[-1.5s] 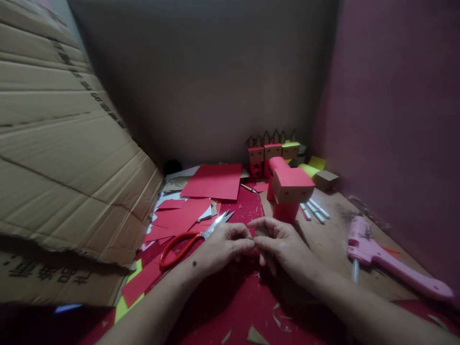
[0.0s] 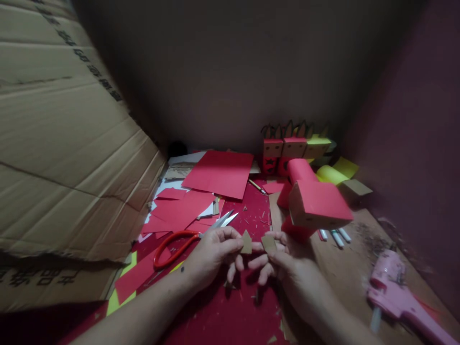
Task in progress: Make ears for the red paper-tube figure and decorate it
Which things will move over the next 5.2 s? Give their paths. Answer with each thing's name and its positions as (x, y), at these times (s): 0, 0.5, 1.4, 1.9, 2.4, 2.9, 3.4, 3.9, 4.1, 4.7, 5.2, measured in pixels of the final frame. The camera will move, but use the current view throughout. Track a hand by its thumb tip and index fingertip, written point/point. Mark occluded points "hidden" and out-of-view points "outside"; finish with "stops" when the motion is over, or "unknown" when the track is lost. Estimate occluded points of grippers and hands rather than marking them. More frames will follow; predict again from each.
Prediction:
scissors with red and yellow handles: (195, 240) (195, 240) (195, 240) (200, 242) (199, 235) (209, 265) (213, 265) (215, 266) (215, 266) (212, 269) (205, 264)
small pointed cardboard ear piece: (269, 243) (264, 251) (266, 249) (267, 256) (246, 239) (251, 238) (245, 244) (243, 248) (244, 248) (245, 248) (245, 241)
small pointed cardboard ear piece: (246, 243) (246, 240) (242, 255) stops
left hand: (246, 239)/(242, 246) (246, 239)/(240, 242) (224, 238)/(224, 238) (182, 258)/(192, 241) (198, 248)/(209, 223) (196, 274)/(217, 243) (203, 276)/(220, 254) (203, 278)/(221, 258) (203, 279)/(222, 258) (203, 282)/(219, 275) (199, 274)/(212, 242)
right hand: (263, 242)/(266, 236) (258, 250)/(265, 257) (262, 251)/(263, 251) (269, 262)/(267, 260) (241, 247)/(245, 248) (243, 238)/(248, 233) (237, 246)/(241, 247) (235, 249)/(239, 248) (238, 251)/(243, 250) (239, 250)/(245, 250) (241, 249)/(248, 245)

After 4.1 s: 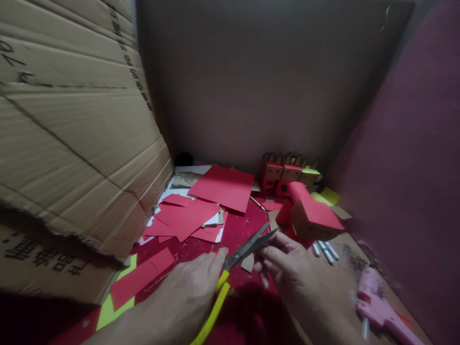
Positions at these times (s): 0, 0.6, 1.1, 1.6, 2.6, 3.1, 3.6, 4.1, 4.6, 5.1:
scissors with red and yellow handles: (225, 270) (225, 271) (217, 267) (225, 270) (222, 247) (221, 234) (225, 259) (229, 281) (228, 280) (224, 274)
small pointed cardboard ear piece: (261, 246) (261, 247) (261, 241) (261, 246) (258, 243) (243, 266) (264, 248) (263, 247) stops
left hand: (216, 281)/(231, 264) (218, 281)/(229, 278) (213, 274)/(225, 245) (223, 281)/(233, 258) unknown
right hand: (256, 248)/(259, 249) (257, 248)/(260, 249) (259, 247)/(262, 246) (258, 247)/(260, 248) (254, 245)/(251, 243) (248, 266)/(240, 259) (261, 247)/(266, 250) (262, 246)/(269, 247) stops

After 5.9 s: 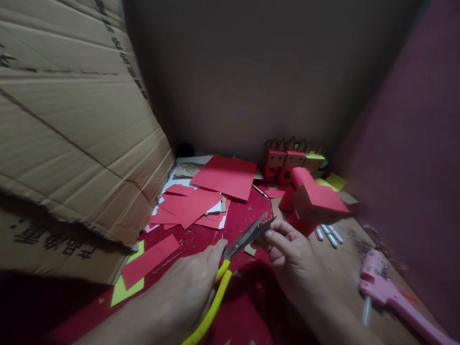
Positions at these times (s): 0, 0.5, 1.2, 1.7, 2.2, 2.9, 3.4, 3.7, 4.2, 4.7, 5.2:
scissors with red and yellow handles: (226, 260) (227, 262) (226, 262) (220, 251) (226, 262) (224, 264) (215, 237) (232, 205) (228, 204) (228, 211) (229, 214)
small pointed cardboard ear piece: (262, 235) (262, 234) (260, 233) (259, 234) (260, 236) (258, 237) (254, 241) (253, 242) (249, 243) (245, 247) (232, 245)
left hand: (226, 270)/(233, 251) (224, 275)/(234, 261) (219, 276)/(227, 273) (220, 264)/(230, 249) (226, 273)/(231, 271) (221, 277)/(225, 281) (218, 247)/(217, 262) (253, 230)/(242, 216) (249, 214)/(239, 215) (249, 231)/(242, 218) (237, 236)/(234, 221)
right hand: (266, 231)/(271, 232) (263, 232)/(270, 232) (262, 230)/(268, 230) (260, 232)/(266, 234) (260, 235)/(269, 235) (258, 237)/(268, 236) (254, 238)/(261, 240) (250, 240)/(256, 241) (245, 248)/(250, 248) (253, 235)/(246, 250) (260, 233)/(260, 230)

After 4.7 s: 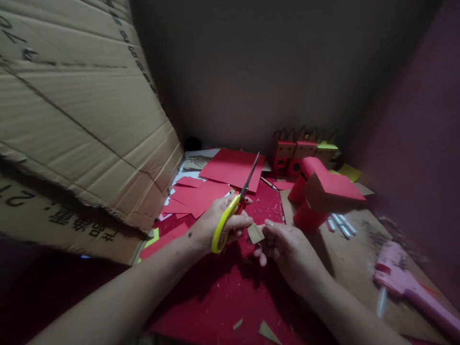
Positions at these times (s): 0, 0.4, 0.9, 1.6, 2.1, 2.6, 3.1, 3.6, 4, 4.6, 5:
scissors with red and yellow handles: (238, 199) (238, 203) (236, 201) (233, 199) (237, 207) (242, 209) (240, 205) (249, 225) (251, 228) stops
small pointed cardboard ear piece: (255, 233) (244, 230) (242, 235) stops
small pointed cardboard ear piece: (258, 236) (258, 236) (259, 238) (262, 246) (265, 252) (260, 238) (268, 218) (292, 201) (293, 204) stops
left hand: (259, 218)/(251, 206) (246, 223)/(243, 209) unknown
right hand: (263, 222)/(256, 237) (270, 220)/(270, 218) (265, 243)/(263, 240) (264, 234)/(260, 239) (274, 255)/(266, 253) (260, 238)/(261, 231) (261, 221)/(267, 228) (290, 197)/(287, 196) (289, 202)/(286, 199) (287, 205)/(290, 205) (289, 204)/(289, 203)

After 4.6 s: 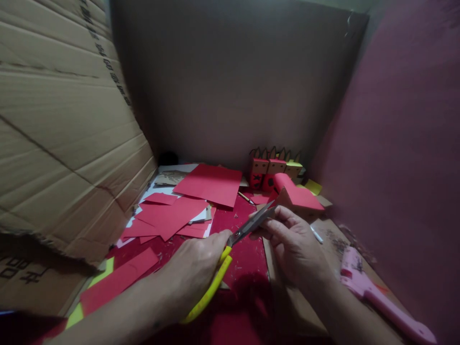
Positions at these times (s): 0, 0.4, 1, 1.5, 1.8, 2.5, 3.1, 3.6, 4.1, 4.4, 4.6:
scissors with red and yellow handles: (227, 248) (229, 248) (227, 249) (225, 246) (220, 235) (226, 249) (224, 250) (219, 231) (210, 218) (211, 222) (219, 228)
small pointed cardboard ear piece: (264, 219) (263, 219) (263, 221) (261, 219) (262, 220) (262, 223) (262, 224) (258, 227) (239, 247) (233, 252) (234, 257)
left hand: (233, 278)/(230, 256) (231, 270)/(233, 255) (226, 274)/(230, 259) (232, 279)/(226, 256) (224, 250)/(224, 247) (223, 263)/(226, 260) (222, 262)/(222, 262) (230, 247)/(225, 242) (236, 233)/(229, 230) (231, 236)/(231, 229) (238, 248)/(235, 235)
right hand: (261, 219)/(263, 219) (262, 218)/(262, 217) (260, 222)/(263, 222) (259, 221)/(262, 224) (260, 221)/(264, 223) (257, 224)/(258, 224) (256, 224)/(257, 224) (252, 230)/(257, 236) (240, 252)/(230, 257) (243, 256)/(227, 241) (235, 257)/(237, 255)

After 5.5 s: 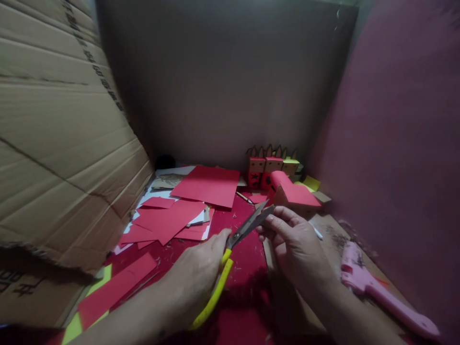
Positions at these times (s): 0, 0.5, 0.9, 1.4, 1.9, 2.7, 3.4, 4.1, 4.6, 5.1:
scissors with red and yellow handles: (227, 251) (227, 252) (226, 252) (225, 249) (224, 250) (222, 251) (222, 251) (219, 247) (211, 233) (205, 225)
small pointed cardboard ear piece: (264, 218) (260, 221) (260, 222) (254, 222) stops
left hand: (228, 258)/(234, 248) (225, 265)/(229, 258) (223, 259)/(226, 261) (228, 276)/(221, 264) unknown
right hand: (263, 215)/(266, 213) (259, 220)/(262, 218) (258, 221)/(260, 220) (252, 221)/(255, 219) (251, 223)/(254, 219) (252, 224)/(257, 223) (252, 225)/(257, 223) (251, 226)/(259, 226) (250, 232)/(253, 222) (249, 235)/(252, 234)

